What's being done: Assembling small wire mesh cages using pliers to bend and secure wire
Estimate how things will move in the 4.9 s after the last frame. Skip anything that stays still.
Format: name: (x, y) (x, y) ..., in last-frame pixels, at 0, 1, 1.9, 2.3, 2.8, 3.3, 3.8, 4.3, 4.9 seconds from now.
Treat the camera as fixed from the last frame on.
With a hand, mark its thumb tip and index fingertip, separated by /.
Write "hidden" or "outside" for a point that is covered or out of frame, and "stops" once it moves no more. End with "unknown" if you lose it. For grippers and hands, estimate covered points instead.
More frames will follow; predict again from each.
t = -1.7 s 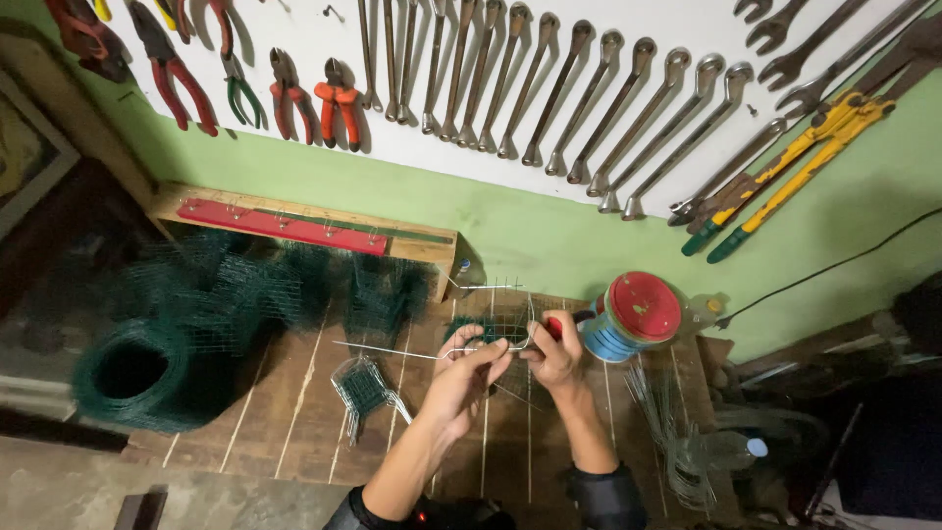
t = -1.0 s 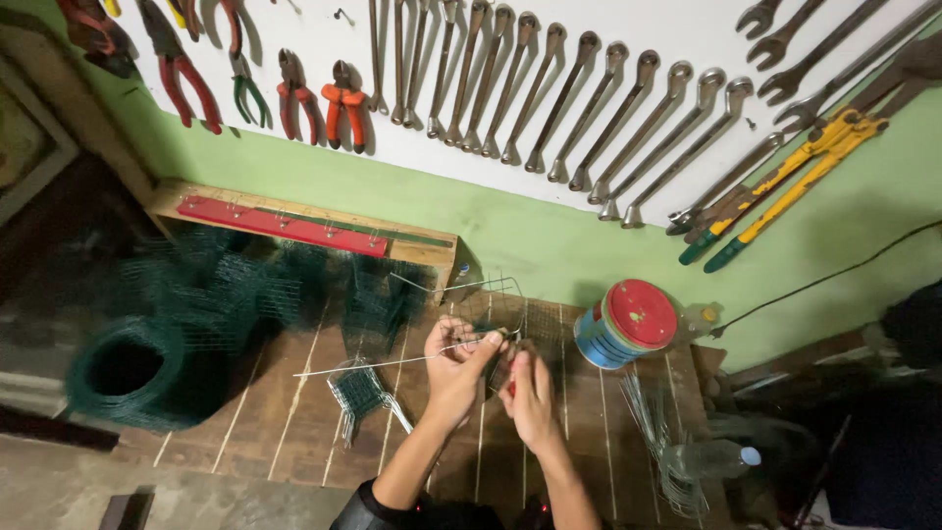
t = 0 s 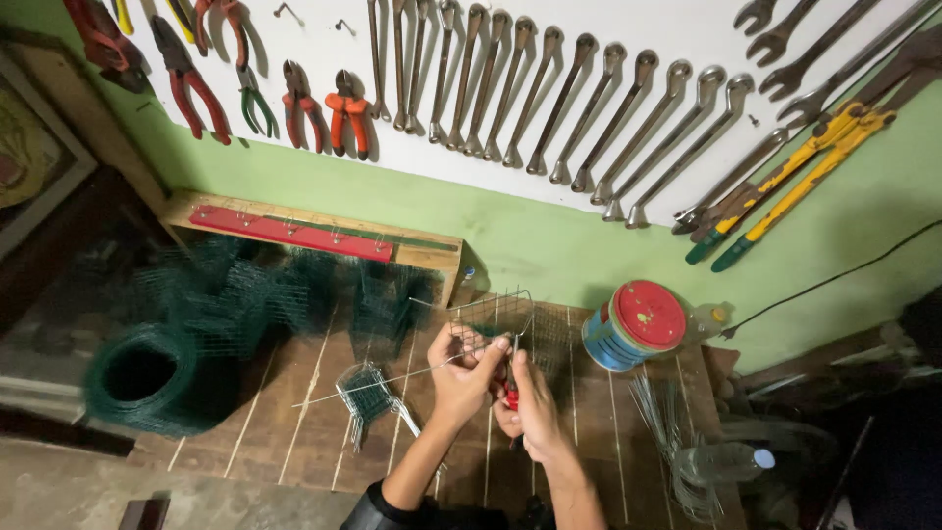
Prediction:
bent wire frame with mesh: (497, 319) (499, 313) (492, 318) (502, 313) (494, 312) (507, 304) (516, 325) (531, 308) (525, 301)
small red-handled pliers: (512, 384) (536, 362) (541, 350) (543, 348) (537, 361) (554, 355) (572, 351) (580, 360) (548, 374)
left hand: (500, 342)/(480, 343) (497, 345)/(478, 329) (485, 339)/(491, 321) (485, 338)/(483, 324) (484, 344)/(472, 327) (506, 342)/(488, 324) (527, 345)/(512, 342) (534, 342)/(533, 332) (534, 335)/(532, 318)
right hand: (524, 356)/(505, 389) (533, 350)/(524, 342) (526, 338)/(524, 329) (537, 346)/(522, 331) (507, 352)/(512, 343) (524, 346)/(531, 336) (546, 343)/(542, 344) (563, 350)/(555, 346) (556, 354)/(539, 360)

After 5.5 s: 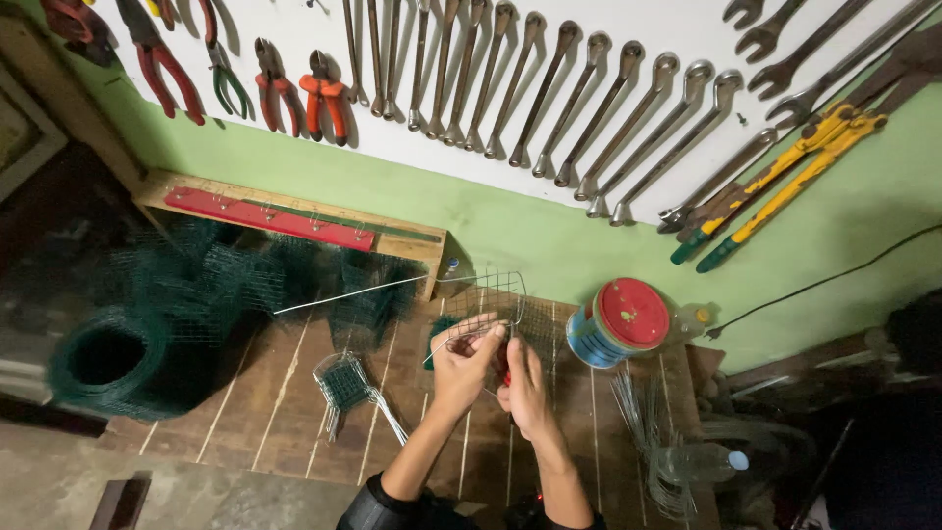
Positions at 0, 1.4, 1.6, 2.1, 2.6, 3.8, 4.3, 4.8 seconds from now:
bent wire frame with mesh: (492, 299) (455, 298) (458, 301) (456, 298) (451, 295) (452, 306) stops
small red-handled pliers: (509, 368) hidden (505, 335) (509, 322) hidden hidden hidden hidden
left hand: (499, 330)/(496, 317) (456, 328)/(458, 316) (455, 330)/(461, 321) (455, 330)/(463, 319) (452, 328)/(457, 315) (460, 342)/(456, 326) stops
right hand: (518, 342)/(500, 351) (471, 341)/(473, 332) (477, 341)/(483, 320) (476, 340)/(484, 314) (471, 335)/(479, 311) (471, 337)/(480, 337) (471, 338)/(476, 341) (478, 348)/(481, 349)

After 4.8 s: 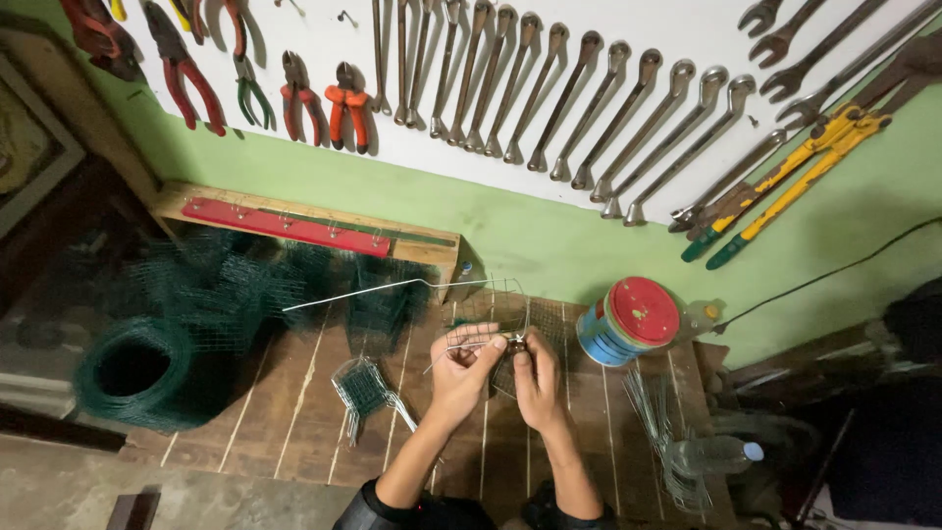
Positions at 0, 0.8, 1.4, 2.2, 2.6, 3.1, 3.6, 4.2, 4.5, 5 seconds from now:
bent wire frame with mesh: (490, 309) (493, 308) (495, 320) (504, 303) (510, 311) (510, 304) (520, 321) (523, 339) (518, 326) (528, 354)
small red-handled pliers: hidden hidden hidden (546, 341) (563, 327) (557, 345) (551, 361) (569, 347) (566, 354) (555, 367)
left hand: (498, 343)/(496, 328) (500, 343)/(498, 326) (500, 348)/(498, 334) (502, 340)/(505, 322) (510, 341)/(515, 329) (509, 338)/(510, 323) (519, 352)/(521, 338) (495, 355)/(467, 298) (479, 340)/(477, 303) (511, 336)/(517, 329)
right hand: (517, 348)/(518, 350) (514, 345)/(519, 338) (513, 345)/(509, 342) (522, 346)/(533, 331) (524, 356)/(542, 329) (522, 349)/(536, 336) (552, 350)/(541, 346) (568, 324)/(557, 312) (561, 328)/(553, 306) (552, 335)/(546, 339)

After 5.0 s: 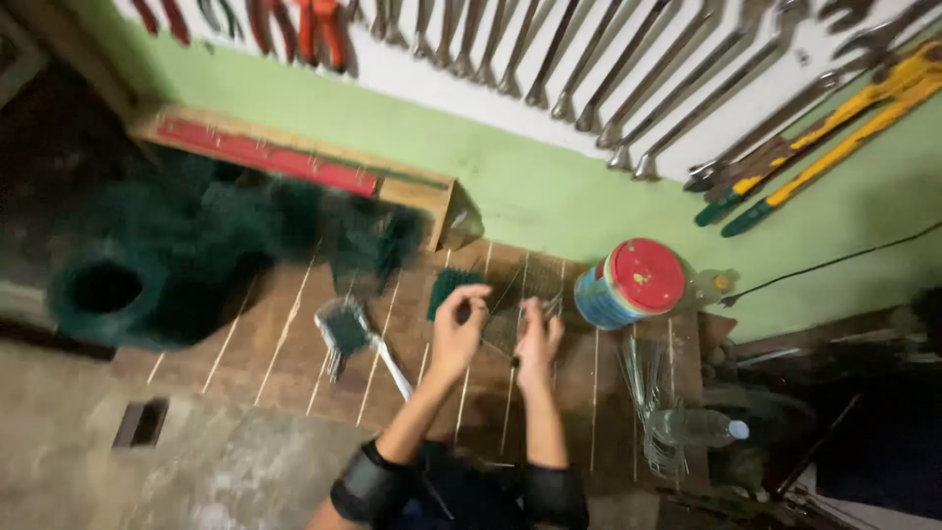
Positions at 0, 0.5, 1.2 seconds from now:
bent wire frame with mesh: (497, 321) (457, 317) (434, 395)
small red-handled pliers: (530, 336) (555, 346) (508, 390)
left hand: (481, 300)/(488, 293) (441, 301)/(446, 284) (423, 379)/(413, 373)
right hand: (530, 301)/(524, 304) (550, 302)/(543, 308) (483, 380)/(487, 385)

